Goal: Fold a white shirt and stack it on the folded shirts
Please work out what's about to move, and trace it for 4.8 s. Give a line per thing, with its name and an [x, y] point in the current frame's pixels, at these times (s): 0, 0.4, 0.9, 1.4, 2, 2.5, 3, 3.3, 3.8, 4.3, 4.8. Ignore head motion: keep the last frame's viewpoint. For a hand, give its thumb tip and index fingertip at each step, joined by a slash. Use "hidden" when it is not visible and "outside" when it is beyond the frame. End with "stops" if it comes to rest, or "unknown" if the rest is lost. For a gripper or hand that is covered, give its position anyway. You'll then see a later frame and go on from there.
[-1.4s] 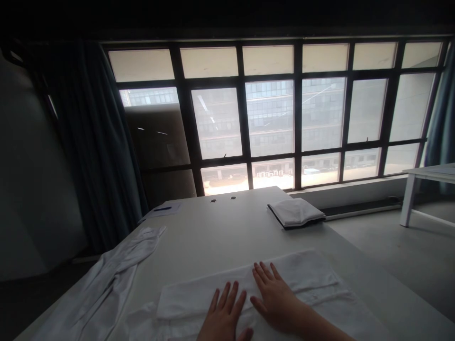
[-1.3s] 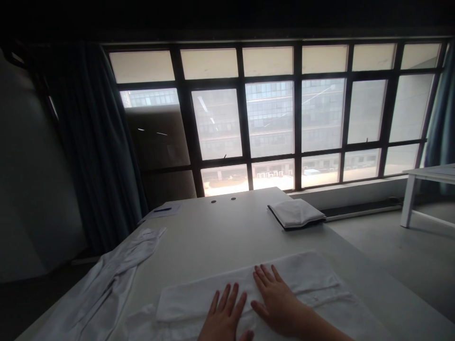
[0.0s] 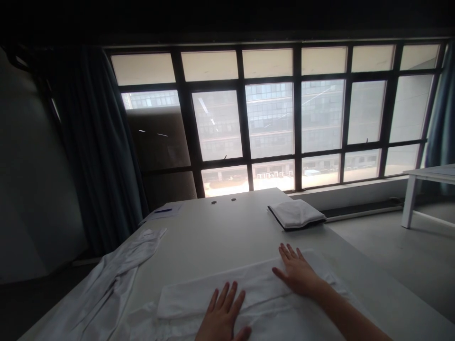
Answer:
white shirt: [256, 301] [256, 301] [256, 301] [256, 301] [256, 301] [256, 301] [256, 301] [256, 301] [256, 301] [258, 301] [266, 306]
left hand: [248, 331]/[246, 291] [245, 330]/[245, 291] [246, 329]/[246, 290] [245, 328]/[246, 290] [246, 328]/[246, 290] [246, 327]/[246, 290] [246, 328]/[246, 290] [239, 325]/[240, 289] [186, 291]/[179, 272] [166, 297]/[150, 307] [180, 289]/[174, 294]
right hand: [274, 269]/[280, 249] [286, 263]/[294, 246] [261, 288]/[259, 255] [258, 300]/[256, 265] [261, 292]/[252, 256] [259, 290]/[253, 255] [258, 299]/[254, 264] unknown

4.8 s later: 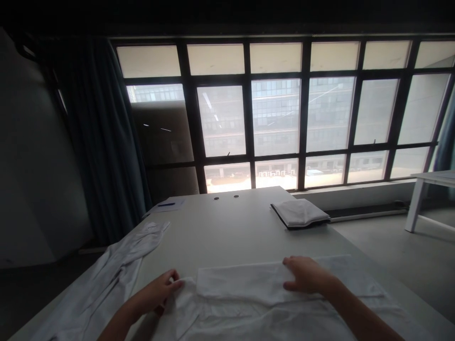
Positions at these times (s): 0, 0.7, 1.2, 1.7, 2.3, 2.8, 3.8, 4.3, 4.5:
white shirt: [274, 303] [281, 299] [284, 301] [284, 302] [282, 303] [281, 301] [297, 301] [295, 302] [294, 303]
left hand: [184, 281]/[177, 286] [172, 330]/[187, 293] [194, 319]/[203, 288] [192, 339]/[206, 290] [176, 317]/[193, 276] [179, 314]/[195, 271] [298, 320]/[293, 303] [223, 257]/[226, 258] [226, 260]/[225, 269]
right hand: [287, 288]/[282, 268] outside/[240, 304] outside/[228, 302] outside/[230, 299] outside/[224, 280] outside/[218, 287] [257, 261]/[263, 267] stops

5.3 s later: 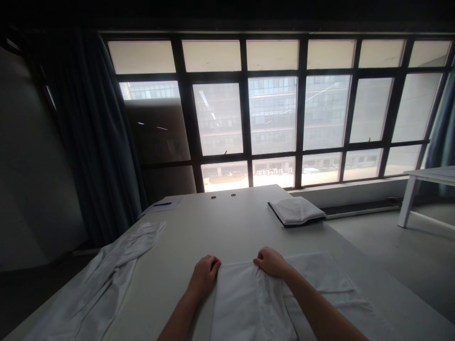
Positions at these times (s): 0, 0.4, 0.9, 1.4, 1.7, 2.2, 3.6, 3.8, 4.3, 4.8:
white shirt: [290, 300] [289, 299] [288, 300] [288, 299] [289, 300] [289, 300] [287, 299] [287, 299] [288, 300] [254, 272]
left hand: [220, 261]/[220, 267] [222, 261]/[220, 267] [222, 261]/[217, 277] [223, 261]/[220, 270] [224, 260]/[221, 267] [222, 260]/[218, 265] [236, 269]/[238, 271] [242, 275]/[243, 273] [254, 297]/[243, 264] [226, 258]/[216, 246]
right hand: [256, 261]/[258, 263] [253, 263]/[253, 264] [251, 263]/[252, 267] [253, 265]/[253, 265] [253, 264]/[254, 263] [253, 263]/[253, 262] [256, 256]/[256, 262] [255, 261]/[256, 262] [256, 259]/[257, 257] [242, 266]/[238, 265]

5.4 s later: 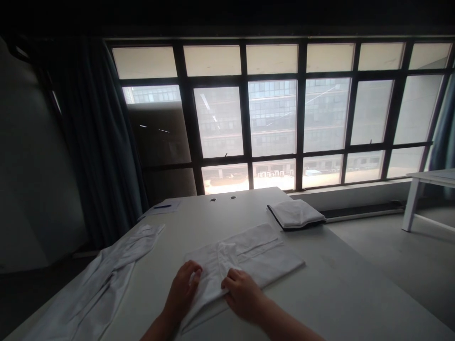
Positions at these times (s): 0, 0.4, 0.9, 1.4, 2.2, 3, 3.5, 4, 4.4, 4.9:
white shirt: [240, 267] [239, 265] [238, 267] [239, 269] [239, 270] [240, 273] [223, 273] [208, 284] stops
left hand: [200, 270]/[203, 275] [189, 312]/[204, 305] [176, 328]/[191, 322] [184, 326]/[185, 335] unknown
right hand: [229, 297]/[222, 292] [228, 294]/[223, 294] [229, 297]/[227, 301] [230, 299]/[228, 302] [231, 305]/[228, 307] [230, 313]/[229, 316] [235, 300]/[236, 304] [247, 269]/[242, 272] [240, 275]/[243, 284] [241, 274]/[243, 281]

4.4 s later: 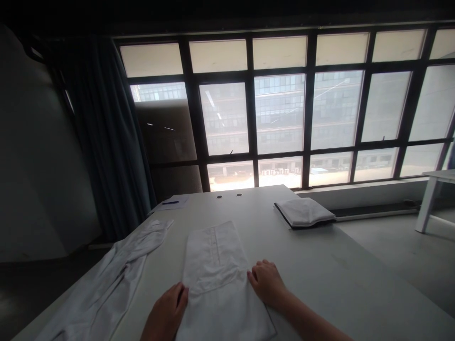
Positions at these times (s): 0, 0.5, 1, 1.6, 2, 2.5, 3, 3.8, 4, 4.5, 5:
white shirt: [220, 278] [221, 279] [222, 279] [222, 278] [222, 276] [222, 276] [222, 276] [234, 297] [236, 294] stops
left hand: [186, 289]/[184, 302] [185, 287]/[182, 299] [187, 284]/[186, 297] [185, 287]/[186, 295] [186, 285]/[189, 287] [224, 321]/[224, 285] [220, 328]/[222, 287] outside/[226, 297] outside/[229, 298] outside/[238, 314] outside/[240, 333]
right hand: [249, 272]/[253, 281] [251, 270]/[253, 278] [248, 263]/[251, 271] [249, 264]/[252, 271] [252, 265]/[252, 268] [226, 312]/[223, 282] [235, 304]/[239, 271] [257, 270]/[257, 268] [277, 259]/[278, 256] [275, 263]/[277, 254] [285, 274]/[271, 256]

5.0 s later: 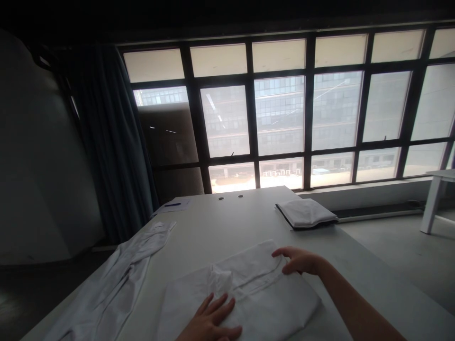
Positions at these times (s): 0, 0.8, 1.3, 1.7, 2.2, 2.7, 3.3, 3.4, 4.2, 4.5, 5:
white shirt: [240, 295] [243, 291] [248, 286] [250, 282] [263, 289] [264, 288] [260, 287] [258, 289] [255, 295] [255, 293] [259, 294]
left hand: outside/[243, 332] outside/[233, 276] [242, 333]/[236, 267] [256, 330]/[245, 271] [284, 331]/[268, 265] [272, 316]/[263, 267] [218, 334]/[220, 281] [228, 339]/[228, 283] [235, 259]/[226, 249] [240, 253]/[235, 253] [241, 247]/[236, 259]
right hand: [287, 274]/[273, 257] [286, 264]/[270, 241] [279, 256]/[266, 232] [275, 247]/[262, 225] [271, 252]/[259, 226] [277, 242]/[266, 221] [269, 247]/[261, 221] [260, 256]/[253, 225] [243, 317]/[233, 269] [239, 304]/[236, 275] [244, 301]/[241, 270]

